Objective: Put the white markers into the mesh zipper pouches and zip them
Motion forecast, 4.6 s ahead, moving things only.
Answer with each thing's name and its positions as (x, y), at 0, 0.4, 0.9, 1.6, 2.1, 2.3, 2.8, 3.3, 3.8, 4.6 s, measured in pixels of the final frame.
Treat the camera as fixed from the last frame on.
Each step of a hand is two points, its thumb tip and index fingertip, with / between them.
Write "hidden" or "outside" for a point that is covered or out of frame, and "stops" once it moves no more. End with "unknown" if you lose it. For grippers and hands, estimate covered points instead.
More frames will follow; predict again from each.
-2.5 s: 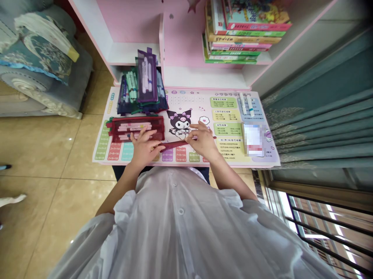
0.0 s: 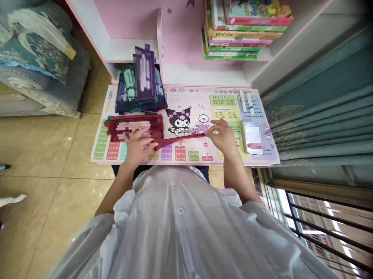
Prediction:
red mesh zipper pouch: (178, 139) (180, 138) (181, 137) (185, 134) (182, 138) stops
white marker: (242, 102) (242, 102) (242, 102) (242, 102) (242, 102) (242, 102) (242, 102) (242, 102) (242, 100) (204, 113)
left hand: (157, 142)/(154, 143) (156, 142)/(154, 143) (159, 143)/(156, 144) (174, 152)/(169, 151) (175, 138)/(171, 142) (176, 135)/(172, 142) (174, 134)/(173, 139) stops
right hand: (205, 132)/(207, 134) (208, 130)/(210, 133) (209, 128)/(211, 131) (188, 134)/(188, 139) (186, 139)/(187, 144) (188, 138)/(189, 142) (192, 137)/(192, 140) (230, 108)/(229, 110) (241, 105)/(246, 104) (203, 128)/(204, 132)

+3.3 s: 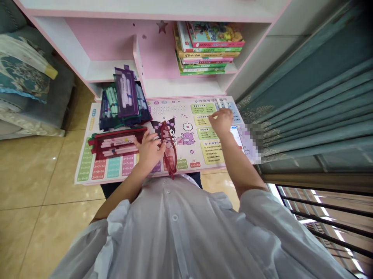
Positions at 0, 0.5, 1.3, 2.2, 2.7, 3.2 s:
white marker: (219, 106) (220, 108) (182, 126) hidden hidden hidden
right hand: (210, 116)/(210, 118) (220, 112)/(225, 111) (186, 138)/(188, 141) (164, 153)/(166, 154) (216, 116)/(217, 116) (228, 113)/(233, 111)

